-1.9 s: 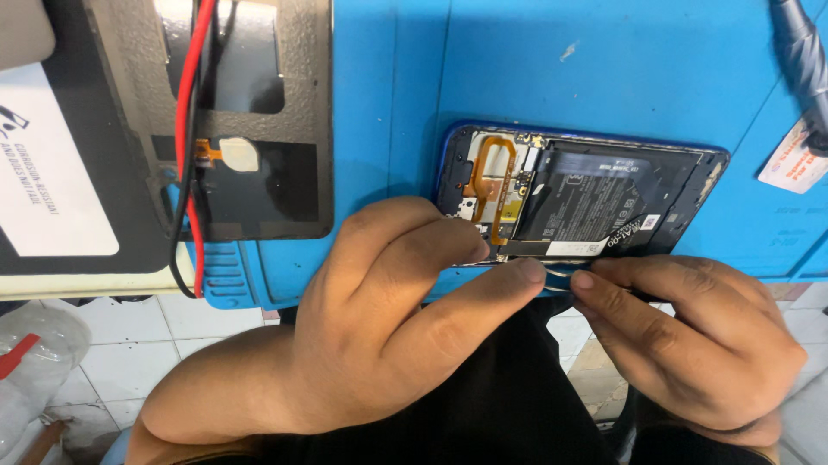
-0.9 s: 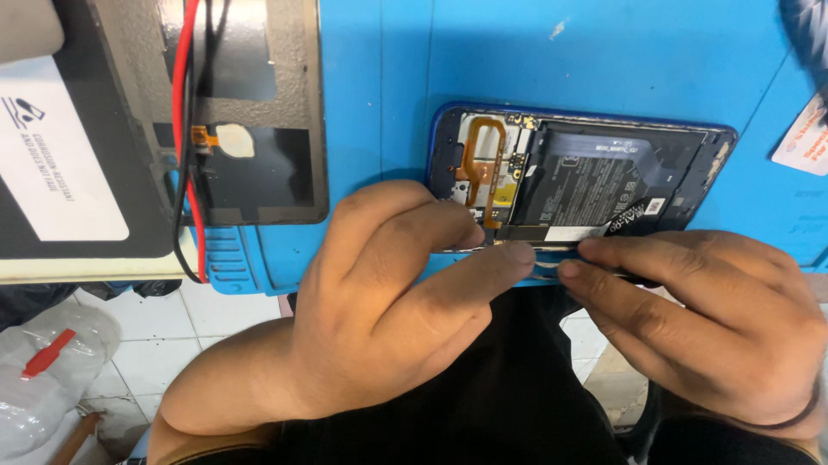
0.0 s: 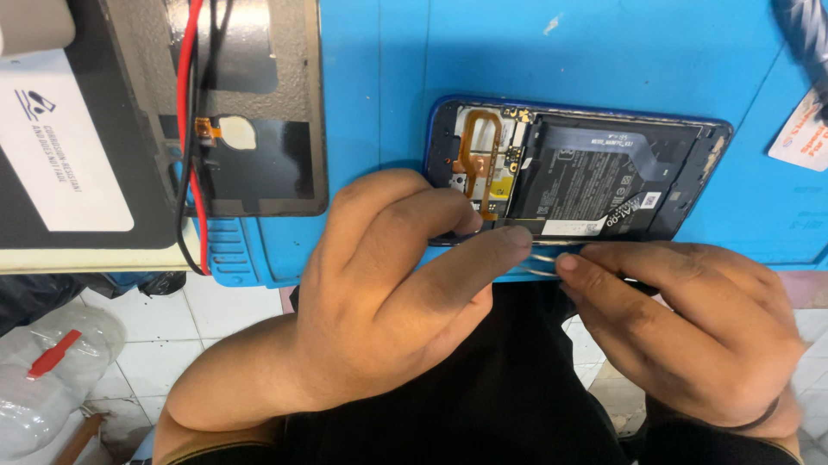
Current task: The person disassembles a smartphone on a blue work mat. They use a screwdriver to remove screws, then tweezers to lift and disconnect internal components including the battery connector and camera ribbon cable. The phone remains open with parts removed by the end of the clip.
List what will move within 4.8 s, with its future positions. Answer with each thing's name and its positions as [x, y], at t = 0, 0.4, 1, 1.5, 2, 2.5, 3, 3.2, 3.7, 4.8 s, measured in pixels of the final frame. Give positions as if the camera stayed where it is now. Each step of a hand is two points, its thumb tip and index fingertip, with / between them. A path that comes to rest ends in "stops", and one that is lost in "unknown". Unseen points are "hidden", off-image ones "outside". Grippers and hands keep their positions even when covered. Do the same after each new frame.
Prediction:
curved silver tweezers: [546, 266] [548, 269] [559, 259] [556, 258] [569, 260] [565, 261] [550, 267] [548, 270] [548, 270] [553, 261]
right hand: [565, 289]/[571, 267] [563, 293]/[571, 270] [576, 280]/[596, 261] [571, 285]/[585, 260] [599, 290]/[600, 254] [594, 287]/[601, 258] [569, 288]/[575, 265] [565, 291]/[576, 268] [579, 288]/[579, 270] [558, 275]/[583, 260]

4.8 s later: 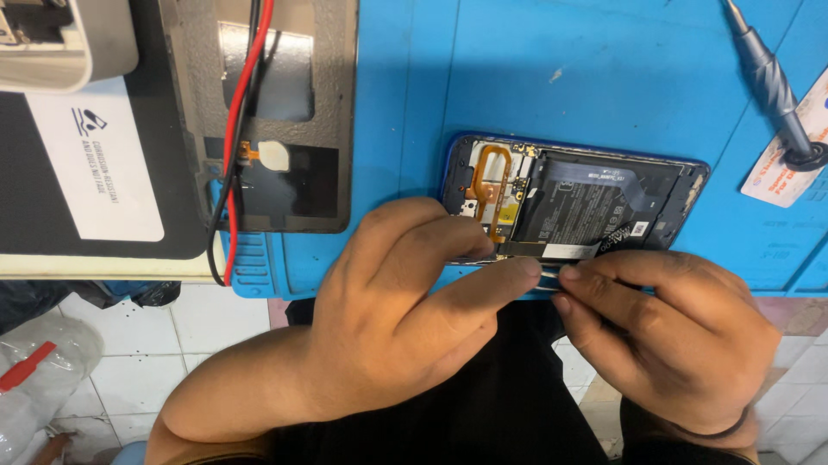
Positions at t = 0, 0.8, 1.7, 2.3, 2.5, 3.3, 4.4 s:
opened blue smartphone: [571, 205] [568, 203] [565, 202] [564, 197] [566, 201] [569, 203] [654, 173]
curved silver tweezers: [551, 282] [550, 279] [550, 280] [557, 290] [557, 291] [556, 297] [798, 235]
left hand: [491, 282]/[528, 260] [494, 267]/[532, 257] [512, 288]/[538, 266] [513, 288]/[537, 267] [506, 285]/[533, 266] [484, 282]/[536, 254] [543, 208]/[519, 143]
right hand: [556, 295]/[580, 280] [557, 300]/[576, 280] [563, 303]/[578, 276] [562, 308]/[587, 289] [553, 306]/[578, 291] [573, 318]/[600, 306] [709, 210]/[753, 159]

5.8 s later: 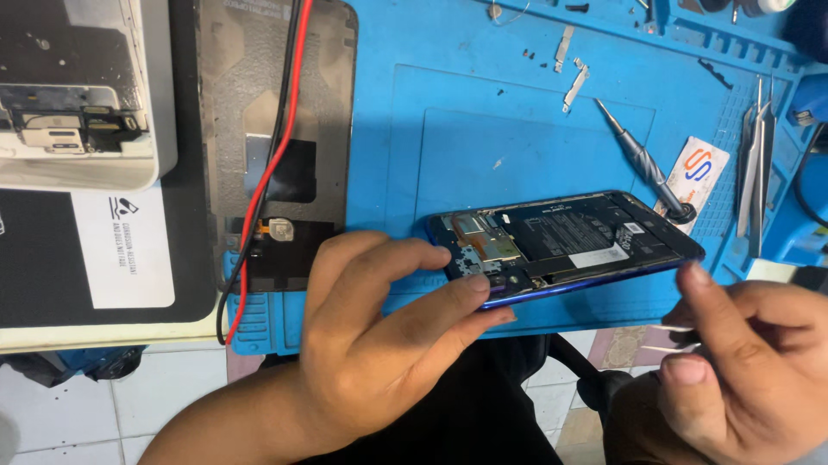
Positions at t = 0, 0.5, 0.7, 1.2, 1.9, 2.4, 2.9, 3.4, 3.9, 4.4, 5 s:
curved silver tweezers: [683, 336] [584, 318] [579, 320] [574, 330] [578, 320] [594, 318] [586, 317] [583, 314] [589, 335] [753, 228] [755, 175]
long straight silver tweezers: [759, 174] [759, 174] [759, 174] [759, 174] [759, 174] [759, 174] [759, 174] [759, 174] [759, 174] [759, 174] [796, 152]
left hand: [501, 321]/[476, 282] [508, 327]/[484, 287] [508, 326]/[484, 285] [507, 323]/[483, 282] [505, 323]/[478, 286] [501, 324]/[475, 288] [499, 322]/[477, 289] [502, 324]/[477, 288] [495, 317]/[472, 285] [471, 305]/[449, 275] [489, 303]/[465, 277]
right hand: [663, 330]/[688, 273] [597, 331]/[629, 319] [592, 329]/[623, 316] [585, 328]/[618, 315] [584, 317]/[621, 309] [602, 333]/[634, 316] [600, 318]/[634, 308] [590, 312]/[625, 307] [587, 339]/[621, 322] [749, 246]/[768, 240] [755, 238]/[749, 227]

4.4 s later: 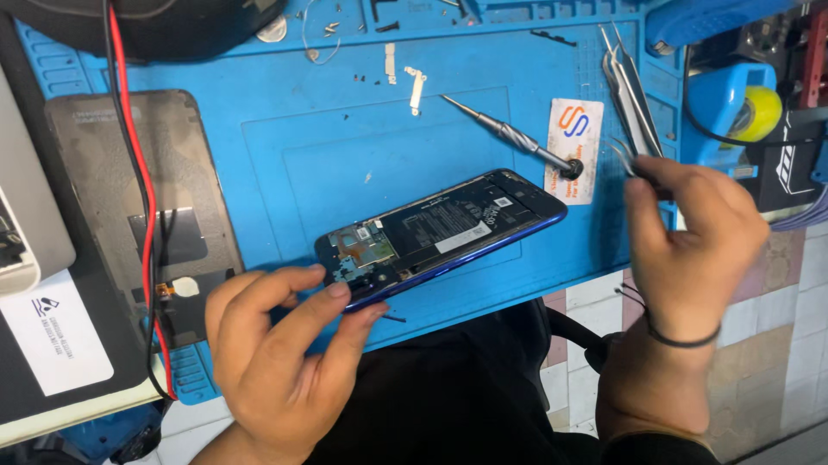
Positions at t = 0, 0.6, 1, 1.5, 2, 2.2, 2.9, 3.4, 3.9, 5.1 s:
curved silver tweezers: [631, 165] [623, 116] [623, 116] [623, 116] [623, 116] [623, 116] [623, 116] [623, 116] [623, 116] hidden
long straight silver tweezers: [634, 93] [689, 77] [575, 273] [547, 267] [543, 265] [542, 270] [528, 277] [519, 268] [581, 280] [555, 286]
right hand: [642, 181]/[653, 172] [685, 168]/[678, 159] [621, 304]/[612, 265] [570, 298]/[559, 257] [580, 290]/[556, 261] [587, 297]/[561, 264] [565, 298]/[542, 268] [553, 284]/[541, 246] [604, 299]/[595, 266] [561, 303]/[533, 281]

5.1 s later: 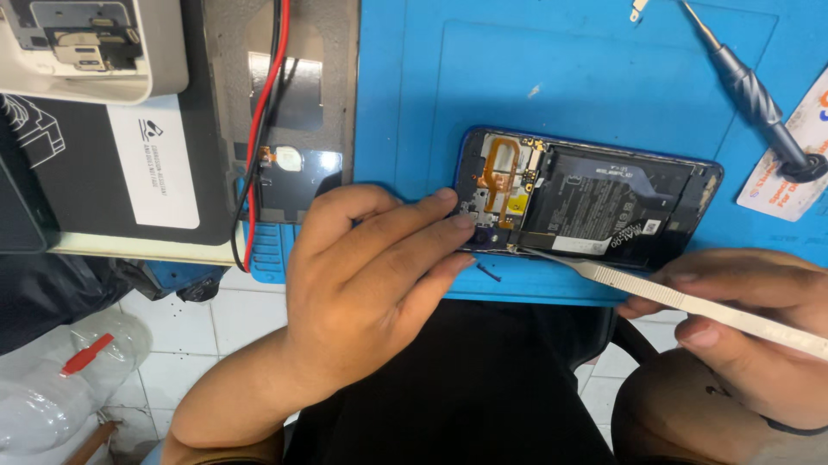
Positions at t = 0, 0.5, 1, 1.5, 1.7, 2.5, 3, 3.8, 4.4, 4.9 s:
opened blue smartphone: [582, 201] [573, 190] [572, 188] [576, 192] stops
long straight silver tweezers: [692, 305] [677, 305] [666, 320] [675, 310] [667, 309] [669, 304] [667, 304] [696, 309] [691, 303] [710, 301]
left hand: [469, 259]/[461, 221] [467, 246]/[462, 217] [464, 242]/[463, 218] [469, 249]/[460, 218] [469, 248]/[458, 219] [470, 252]/[458, 221] stops
right hand: [682, 325]/[659, 288] [687, 325]/[668, 288] [685, 339]/[677, 290] [670, 327]/[664, 286] [659, 323]/[657, 279] [652, 317]/[652, 273] [654, 314]/[652, 273] [715, 326]/[710, 293] [694, 314]/[700, 282] [740, 317]/[714, 289]

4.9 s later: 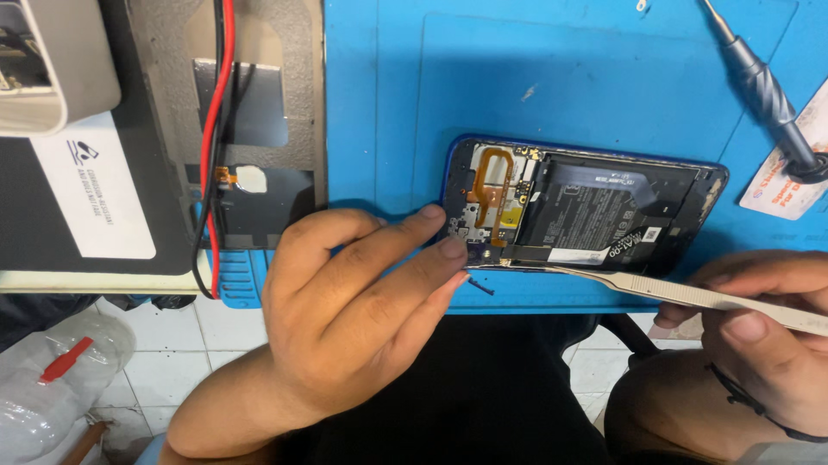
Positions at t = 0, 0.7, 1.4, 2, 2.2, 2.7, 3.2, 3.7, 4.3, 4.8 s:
long straight silver tweezers: [705, 298] [706, 336] [699, 321] [699, 257] [694, 267] [710, 290] [703, 283] [704, 298] [685, 361] [693, 362]
left hand: [466, 274]/[453, 243] [470, 270]/[453, 241] [468, 275]/[456, 228] [477, 279]/[458, 227] [476, 277]/[459, 226] [478, 280]/[459, 230] stops
right hand: [736, 316]/[710, 286] [720, 364]/[714, 332] [690, 344]/[685, 317] [721, 272]/[714, 245] [693, 293]/[691, 262] [693, 299]/[704, 266] [674, 300]/[672, 282] [644, 304]/[662, 262] [619, 347]/[666, 313] [621, 342]/[658, 315]

